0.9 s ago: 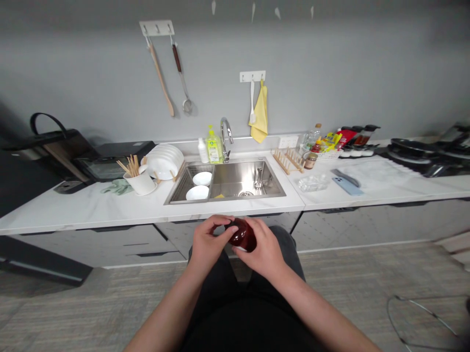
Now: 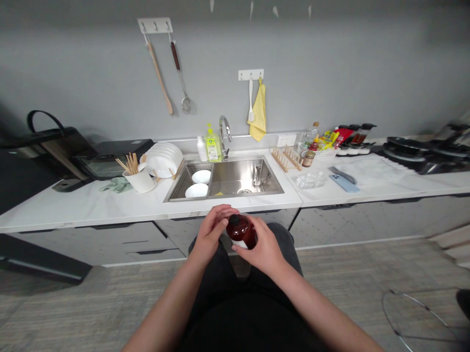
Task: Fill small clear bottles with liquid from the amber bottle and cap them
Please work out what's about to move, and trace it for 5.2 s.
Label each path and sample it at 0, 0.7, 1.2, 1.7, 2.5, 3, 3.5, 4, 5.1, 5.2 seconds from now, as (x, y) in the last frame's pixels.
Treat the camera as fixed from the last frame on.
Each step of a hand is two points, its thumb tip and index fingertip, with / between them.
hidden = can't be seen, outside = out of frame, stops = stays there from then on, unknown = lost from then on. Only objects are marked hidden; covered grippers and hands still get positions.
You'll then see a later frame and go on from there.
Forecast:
amber bottle with white label: (241, 232) (240, 235) (239, 225) (293, 191) (287, 172) (287, 173) (287, 173) (287, 173) (267, 211) (260, 218)
small black cap: (233, 219) (233, 221) (235, 215) (299, 180) (290, 163) (291, 163) (291, 163) (291, 163) (269, 204) (261, 211)
left hand: (232, 220)/(230, 208) (229, 217)/(226, 206) (243, 235)/(235, 211) (210, 203)/(208, 198) (201, 196)/(199, 192) (200, 195)/(198, 192) (200, 195)/(198, 193) (200, 196)/(198, 193) (208, 199)/(209, 195) (223, 208)/(224, 199)
right hand: (236, 245)/(241, 217) (235, 252)/(237, 221) (239, 238)/(242, 211) (286, 196)/(300, 184) (285, 180)/(296, 174) (272, 192)/(279, 197) (273, 194)/(278, 198) (280, 191)/(285, 197) (263, 217)/(266, 197) (256, 225)/(257, 203)

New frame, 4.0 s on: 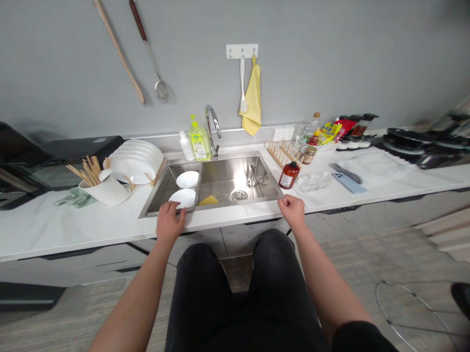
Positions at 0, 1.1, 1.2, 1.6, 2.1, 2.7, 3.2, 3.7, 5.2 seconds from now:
amber bottle with white label: (289, 176) (268, 228) (261, 238) (246, 259) (250, 262) (247, 270) (270, 226) (275, 198) (276, 198)
small black cap: (294, 164) (272, 223) (263, 232) (239, 259) (239, 260) (238, 263) (163, 230) (119, 210) (127, 210)
left hand: (185, 208)/(183, 204) (194, 215)/(195, 209) (213, 230)/(215, 218) (236, 260)/(245, 249) (241, 260)/(242, 253) (239, 260)/(239, 258) (166, 228)/(163, 222) (129, 210)/(120, 209) (134, 212)/(118, 210)
right hand: (282, 198)/(288, 205) (264, 236)/(267, 212) (256, 248)/(256, 221) (244, 278)/(238, 245) (245, 279)/(236, 254) (242, 283)/(234, 260) (263, 238)/(268, 211) (268, 200)/(279, 182) (309, 202)/(317, 197)

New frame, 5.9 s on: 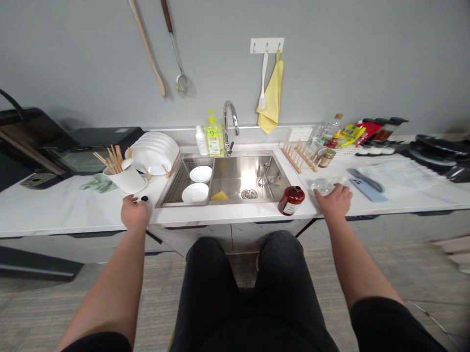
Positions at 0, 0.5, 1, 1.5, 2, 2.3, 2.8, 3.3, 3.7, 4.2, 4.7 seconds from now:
small clear square bottle: (322, 187) (352, 212) (295, 265) (263, 285) (266, 297) (268, 292) (267, 288) (265, 288) (265, 285) (265, 279) (267, 274)
white pump cap with tube: hidden hidden (311, 254) (271, 294) (279, 330) (292, 332) (288, 326) (284, 330) (275, 308) (267, 299) (267, 287)
left hand: (141, 203)/(133, 198) (143, 202)/(134, 198) (226, 234)/(227, 224) (263, 278)/(260, 254) (280, 305)/(260, 243) (278, 303)/(260, 244) (272, 292)/(261, 244) (275, 295)/(262, 246) (266, 277)/(250, 241) (261, 271)/(244, 233) (258, 265)/(241, 230)
right hand: (316, 191)/(334, 185) (353, 214)/(359, 214) (305, 274)/(298, 243) (259, 309)/(259, 261) (262, 323)/(264, 268) (266, 321)/(268, 265) (264, 316)/(266, 263) (260, 312)/(264, 262) (259, 308)/(264, 262) (259, 301)/(264, 257) (260, 294)/(265, 254)

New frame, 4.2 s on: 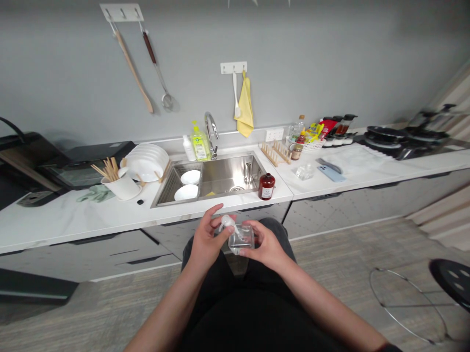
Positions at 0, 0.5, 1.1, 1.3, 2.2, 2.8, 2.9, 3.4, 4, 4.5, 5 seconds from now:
amber bottle with white label: (266, 187) (266, 187) (266, 187) (266, 187) (266, 187) (266, 187) (266, 187) (266, 187) (266, 187) (266, 187) (261, 177)
small clear square bottle: (242, 239) (243, 235) (244, 236) (244, 235) (235, 227) (232, 217) (232, 218) (232, 220) (232, 227) (225, 231) (207, 199)
white pump cap with tube: (226, 222) (224, 219) (221, 220) (218, 223) (131, 225) (138, 210) stops
left hand: (234, 226)/(223, 207) (232, 223)/(220, 204) (229, 223)/(220, 206) (226, 224)/(221, 211) (142, 217)/(136, 218) (145, 204)/(139, 206) (145, 204)/(138, 206) (143, 202)/(136, 204) (235, 240)/(225, 216) (228, 242)/(218, 221) (210, 205)/(203, 192)
right hand: (237, 254)/(242, 226) (238, 250)/(243, 224) (240, 251)/(244, 224) (240, 249)/(244, 223) (233, 240)/(237, 216) (230, 227)/(234, 209) (230, 227)/(234, 209) (230, 230)/(234, 211) (230, 240)/(233, 215) (270, 198)/(281, 185) (255, 180)/(259, 170)

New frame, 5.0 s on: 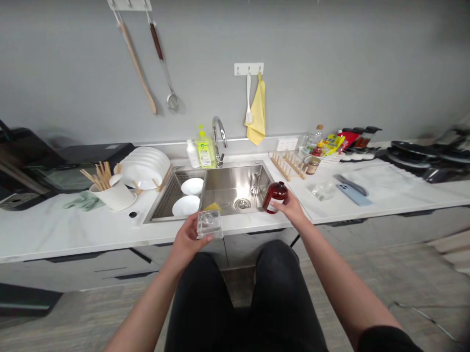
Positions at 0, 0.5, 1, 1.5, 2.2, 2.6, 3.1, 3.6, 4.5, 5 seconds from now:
amber bottle with white label: (275, 198) (239, 167) (236, 174) (236, 176) (235, 182) stops
small clear square bottle: (209, 225) (215, 169) (217, 170) (217, 173) (219, 175) (220, 177) stops
left hand: (213, 235)/(205, 214) (218, 176)/(213, 165) (220, 177)/(214, 167) (220, 179)/(214, 169) (221, 181)/(217, 171) stops
right hand: (268, 202)/(273, 188) (237, 164)/(237, 163) (233, 174)/(233, 169) (232, 175)/(232, 171) (232, 189)/(232, 179) stops

